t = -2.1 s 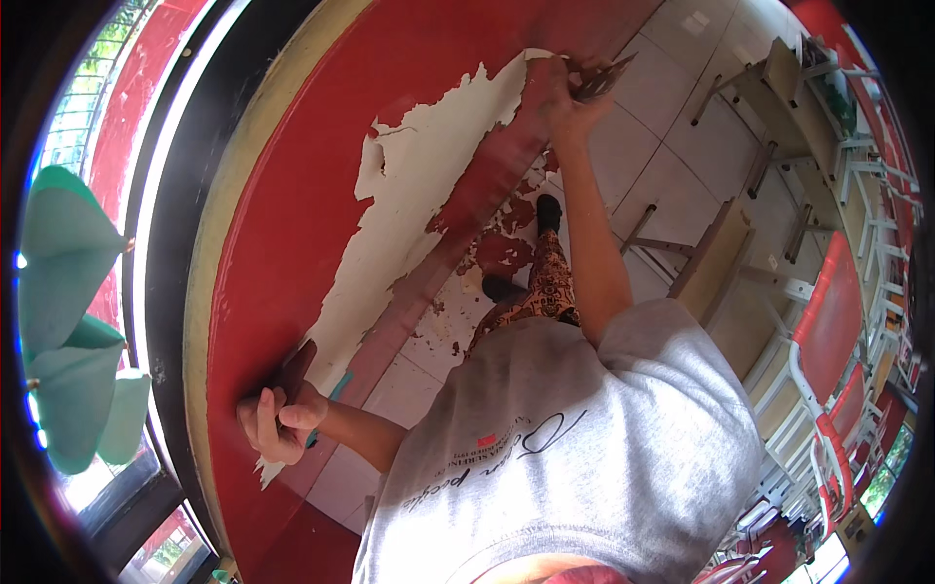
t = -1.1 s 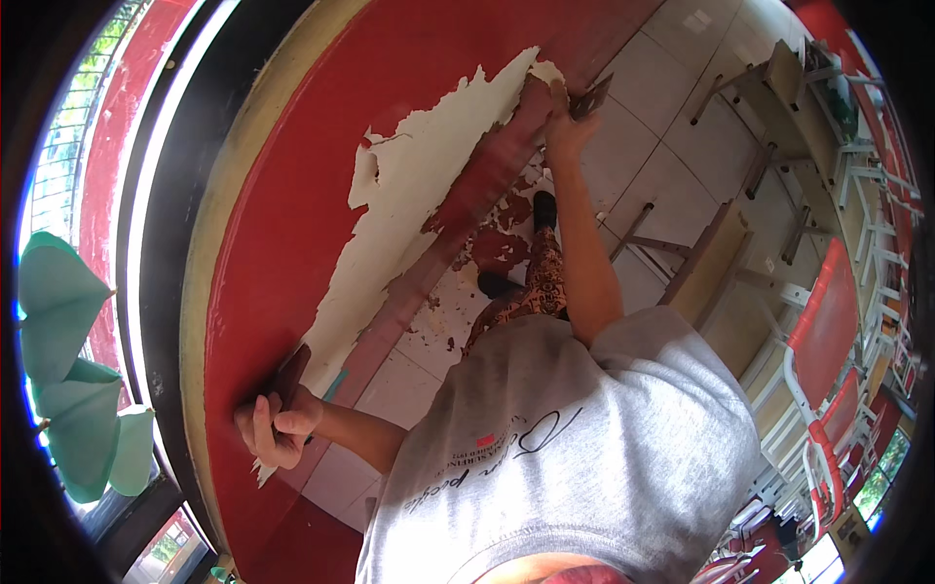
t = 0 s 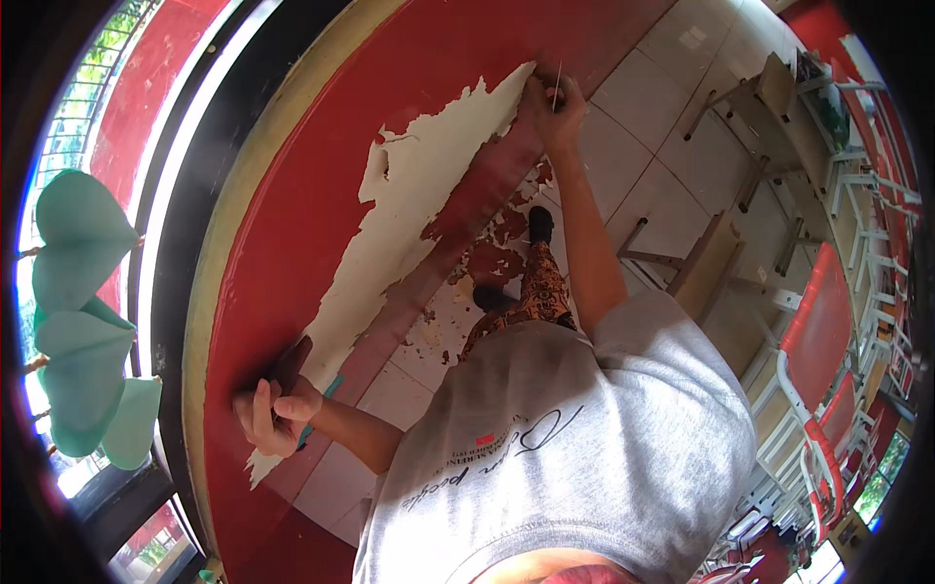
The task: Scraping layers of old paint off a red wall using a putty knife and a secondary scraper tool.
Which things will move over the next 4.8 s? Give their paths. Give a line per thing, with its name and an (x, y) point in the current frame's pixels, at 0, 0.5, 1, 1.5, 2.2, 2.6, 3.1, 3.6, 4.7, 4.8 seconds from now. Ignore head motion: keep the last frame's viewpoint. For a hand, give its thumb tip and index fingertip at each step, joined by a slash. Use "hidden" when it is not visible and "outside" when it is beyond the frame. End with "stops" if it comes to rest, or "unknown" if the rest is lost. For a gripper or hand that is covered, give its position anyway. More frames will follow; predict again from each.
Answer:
metal putty knife: (557, 91) (536, 81) (585, 104) (548, 135) (534, 96) (580, 92) (552, 66) (557, 65) (549, 69) (549, 68)
folded dark red sandpaper: (289, 365) (289, 364) (286, 362) (291, 365) (284, 359) (281, 357) (563, 210) (602, 103) (594, 98) (592, 98)
left hand: (271, 406)/(247, 384) (277, 401)/(250, 375) (276, 405)/(249, 378) (271, 402)/(251, 372) (252, 397)/(235, 373) (246, 403)/(233, 379) (525, 145)/(522, 137) (537, 78)/(545, 68) stops
right hand: (530, 82)/(542, 78) (532, 89)/(544, 67) (564, 88)/(575, 86) (533, 131)/(541, 124) (517, 92)/(525, 81) (568, 98)/(572, 86) (562, 73)/(551, 64) (552, 73)/(559, 64) (540, 81)/(545, 73) (540, 80)/(546, 72)

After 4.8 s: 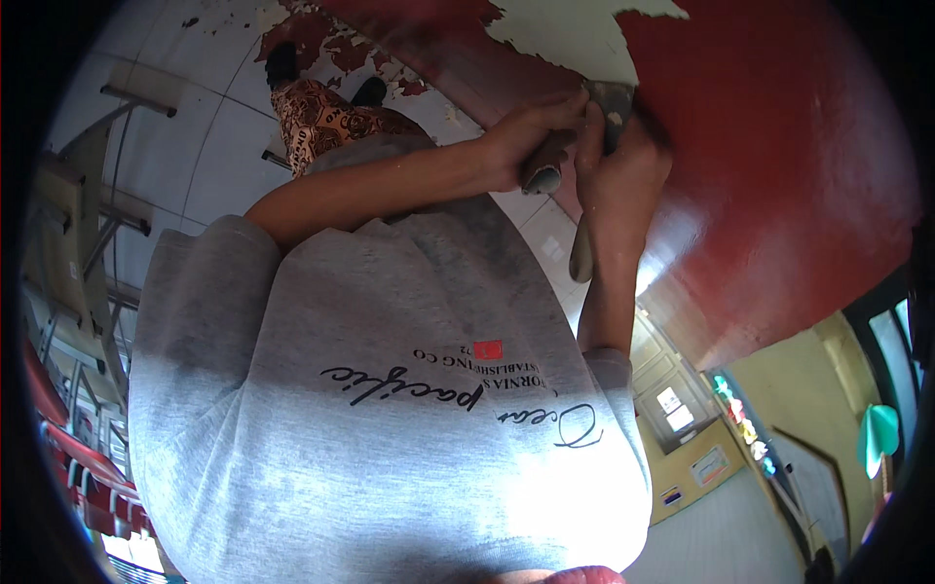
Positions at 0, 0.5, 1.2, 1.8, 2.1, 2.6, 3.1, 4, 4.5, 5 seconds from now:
metal putty knife: (609, 124) (613, 115) (606, 110) (614, 106) (614, 105) (603, 97) (602, 100) (583, 78) (596, 81) (567, 61)
folded dark red sandpaper: (545, 164) (555, 171) (551, 164) (564, 154) (569, 158) (566, 155) (565, 173) (560, 151) (573, 162) (553, 145)
left hand: (581, 94)/(592, 108) (589, 94)/(603, 113) (589, 96)/(601, 119) (591, 87)/(606, 113) (593, 83)/(613, 109) (589, 86)/(609, 108) (586, 99)/(600, 114) (582, 94)/(599, 100) (580, 94)/(595, 99) (571, 83)/(588, 83)
right hand: (596, 107)/(601, 118) (602, 105)/(614, 118) (589, 100)/(606, 114) (600, 101)/(616, 113) (598, 99)/(609, 103) (590, 97)/(604, 107) (582, 86)/(597, 103) (576, 82)/(591, 100) (574, 77)/(590, 91) (563, 69)/(577, 80)

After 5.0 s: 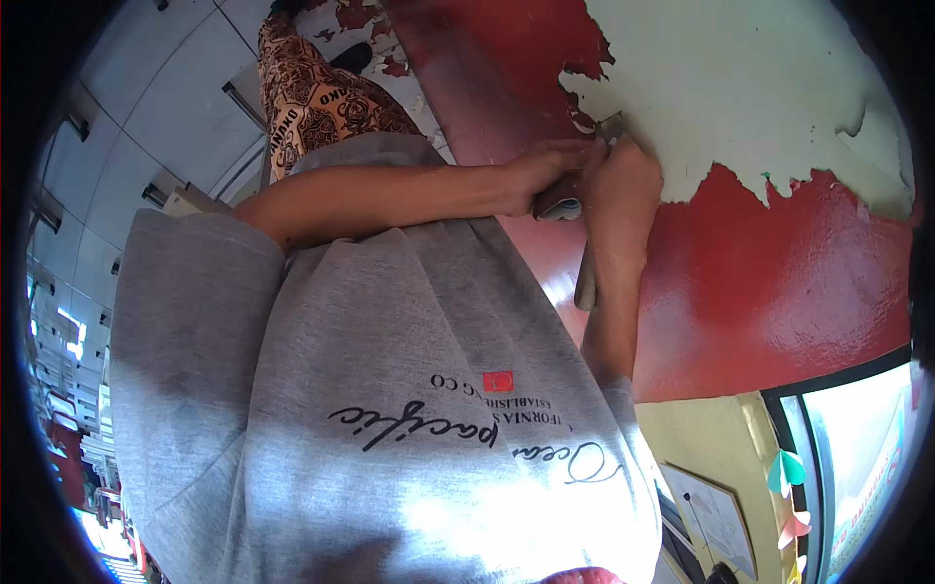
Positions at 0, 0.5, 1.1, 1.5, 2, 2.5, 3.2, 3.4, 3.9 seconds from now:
metal putty knife: (608, 137) (633, 147) (606, 129) (599, 127) (531, 148) (506, 196) (459, 236) (462, 245) (463, 268)
folded dark red sandpaper: (558, 200) (573, 207) (551, 198) (544, 196) (460, 178) (443, 214) (486, 336) (491, 346) (501, 347)
left hand: (599, 155)/(609, 157) (608, 152)/(619, 152) (592, 156)/(602, 155) (594, 153)/(603, 158) (519, 118)/(517, 120) (502, 202)/(509, 193) (451, 367)/(475, 388) (446, 383)/(477, 404) (448, 388)/(474, 406)
right hand: (603, 144)/(607, 155) (615, 149)/(621, 155) (595, 145)/(603, 156) (598, 144)/(605, 159) (527, 142)/(525, 134) (481, 185)/(531, 199) (498, 267)/(494, 235) (494, 282)/(487, 253) (493, 287)/(494, 258)

